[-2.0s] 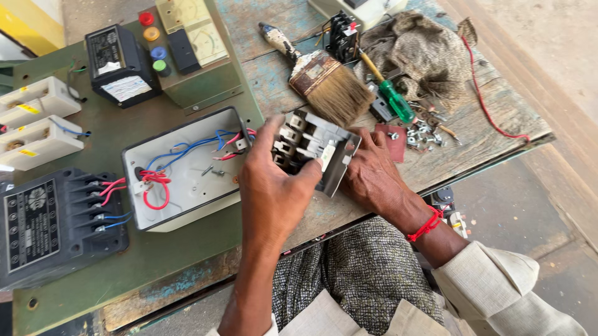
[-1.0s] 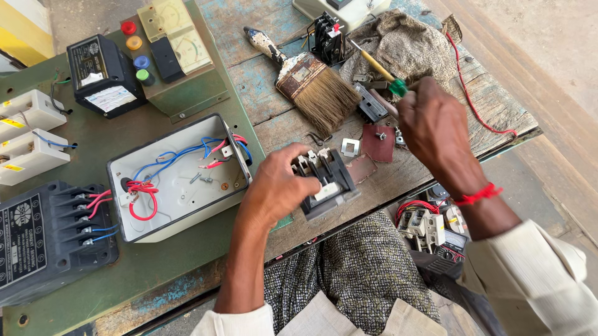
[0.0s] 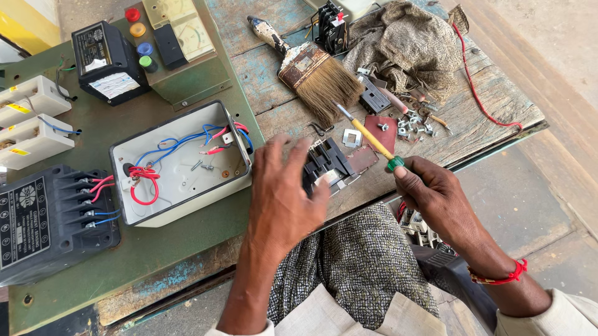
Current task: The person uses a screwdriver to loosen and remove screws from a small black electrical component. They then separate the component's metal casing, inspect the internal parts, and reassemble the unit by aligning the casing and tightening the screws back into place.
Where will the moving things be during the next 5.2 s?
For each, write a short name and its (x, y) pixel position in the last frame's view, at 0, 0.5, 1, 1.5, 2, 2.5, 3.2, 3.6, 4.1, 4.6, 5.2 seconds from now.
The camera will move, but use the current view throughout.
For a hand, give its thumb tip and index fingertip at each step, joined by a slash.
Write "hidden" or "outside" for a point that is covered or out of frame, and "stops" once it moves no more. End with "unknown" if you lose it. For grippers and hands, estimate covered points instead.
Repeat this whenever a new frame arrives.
black contactor with metal base plate: (325, 166) (323, 160) (323, 164) (329, 150) (332, 152) (328, 150) (319, 151) stops
green-handled screwdriver with yellow shaft: (385, 154) (388, 159) (400, 182) (418, 236) (442, 265) (441, 263) (447, 274) (459, 300) (460, 294) (465, 303) outside
left hand: (324, 180)/(305, 138) (332, 175)/(317, 133) (333, 184)/(298, 139) (348, 161)/(303, 127) (352, 163)/(308, 126) (350, 162)/(305, 127) (342, 164)/(293, 130) (336, 163)/(292, 128) (342, 162)/(294, 132) stops
right hand: (397, 169)/(393, 186) (395, 177)/(390, 182) (404, 195)/(398, 194) (415, 231)/(410, 223) (426, 243)/(420, 234) (420, 239)/(416, 227) (422, 241)/(412, 225) (428, 250)/(417, 221) (422, 246)/(439, 214) (426, 251)/(443, 225) (430, 277)/(459, 225)

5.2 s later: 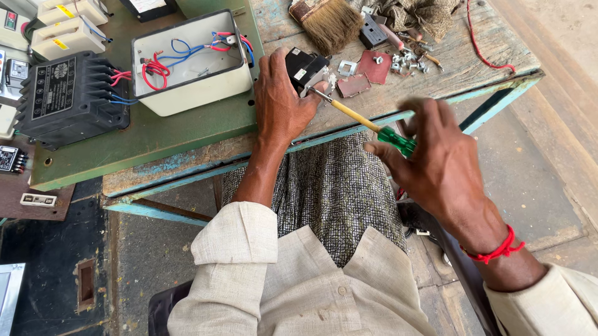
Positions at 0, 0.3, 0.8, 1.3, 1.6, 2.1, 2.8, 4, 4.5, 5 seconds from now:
green-handled screwdriver with yellow shaft: (372, 127) (371, 127) (368, 132) (389, 119) (382, 118) (386, 117) (387, 114) (384, 112) (380, 113) (377, 115)
left hand: (327, 87)/(286, 48) (325, 88)/(287, 51) (324, 91)/(286, 50) (330, 87)/(298, 37) (327, 83)/(312, 52) (328, 83)/(316, 54) (328, 82)/(318, 52) (327, 86)/(314, 57) (317, 99)/(299, 43) (312, 112)/(308, 56)
right hand: (372, 148)/(407, 111) (371, 148)/(394, 114) (362, 154)/(392, 117) (393, 134)/(405, 120) (387, 132)/(396, 122) (388, 131)/(397, 121) (416, 108)/(392, 115) (383, 125)/(403, 106) (388, 123)/(393, 109) (387, 130)/(400, 110)

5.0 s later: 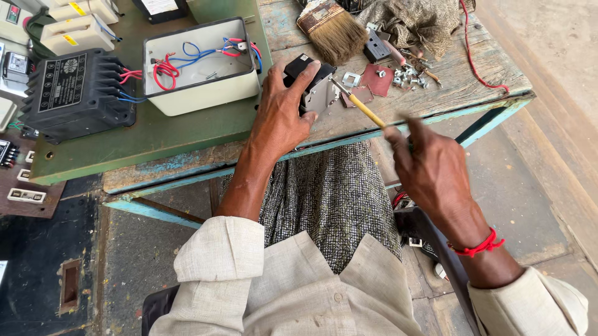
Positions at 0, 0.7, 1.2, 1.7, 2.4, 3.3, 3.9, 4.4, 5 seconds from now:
green-handled screwdriver with yellow shaft: (379, 123) (380, 126) (361, 157) (360, 152) (356, 153) (358, 147) (359, 147) stops
left hand: (315, 118)/(315, 63) (312, 112)/(296, 58) (312, 101)/(295, 60) (312, 99)/(298, 59) (311, 99)/(289, 48) (309, 97)/(291, 53) stops
right hand: (389, 137)/(402, 120) (380, 144)/(400, 135) (364, 168)/(375, 163) (363, 166)/(371, 155) (362, 158)/(354, 155) (362, 162)/(382, 144) (357, 164)/(385, 138) (361, 164)/(377, 153) (360, 165)/(381, 146)

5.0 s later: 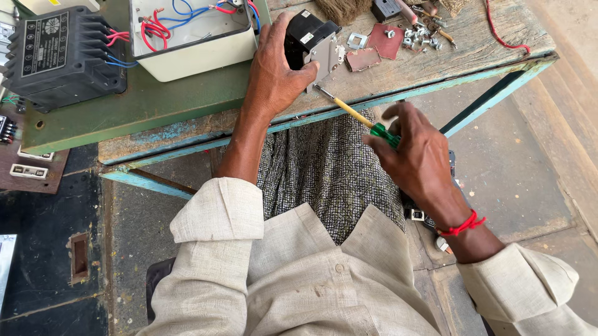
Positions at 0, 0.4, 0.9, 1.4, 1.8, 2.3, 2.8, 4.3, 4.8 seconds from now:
green-handled screwdriver with yellow shaft: (366, 122) (373, 121) (377, 116) (378, 114) (377, 115) (378, 113) (384, 108) (381, 112) (380, 114)
right hand: (367, 136)/(389, 116) (374, 133)/(388, 128) (380, 128)/(392, 127) (381, 122)/(391, 126) (396, 111)/(381, 119) (388, 109)/(371, 128) (385, 120)/(409, 112) (383, 130)/(406, 110) (385, 119)/(391, 121)

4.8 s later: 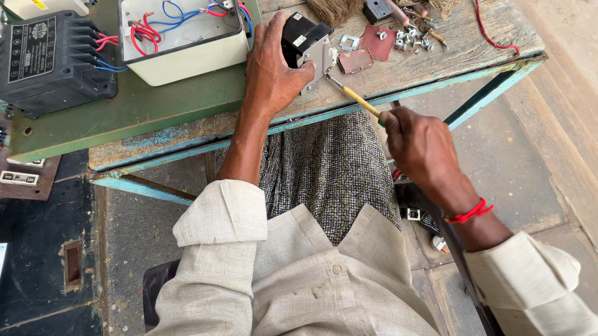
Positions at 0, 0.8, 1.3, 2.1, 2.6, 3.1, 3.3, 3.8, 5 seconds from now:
left hand: (309, 66)/(284, 10) (309, 66)/(285, 12) (311, 69)/(283, 13) (311, 67)/(285, 12) (309, 68)/(280, 13) (309, 65)/(277, 10) (308, 64)/(275, 9) (310, 64)/(271, 14) (309, 74)/(270, 7)
right hand: (381, 118)/(387, 120) (375, 127)/(404, 99) (383, 117)/(388, 118) (377, 127)/(402, 108) (381, 123)/(385, 118) (373, 125)/(390, 107) (376, 125)/(391, 115) (383, 110)/(381, 123) (375, 122)/(392, 110)

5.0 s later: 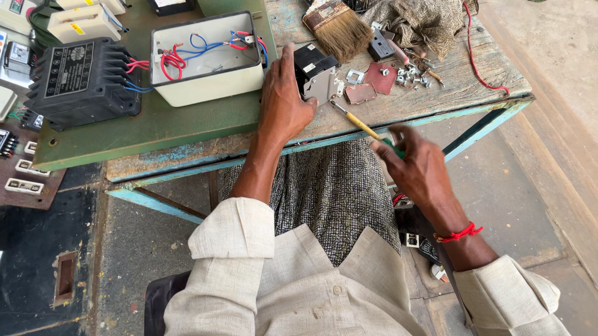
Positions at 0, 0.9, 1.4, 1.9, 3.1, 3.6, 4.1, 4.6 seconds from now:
left hand: (318, 99)/(286, 40) (306, 109)/(291, 46) (306, 110)/(292, 46) (306, 109)/(293, 46) (322, 131)/(327, 104) (318, 131)/(323, 98) (313, 109)/(285, 55) (309, 114)/(299, 50)
right hand: (377, 145)/(393, 135) (374, 150)/(394, 136) (373, 151)/(398, 138) (376, 151)/(389, 144) (376, 150)/(388, 138) (383, 149)/(394, 140) (368, 151)/(377, 141) (365, 150)/(375, 141)

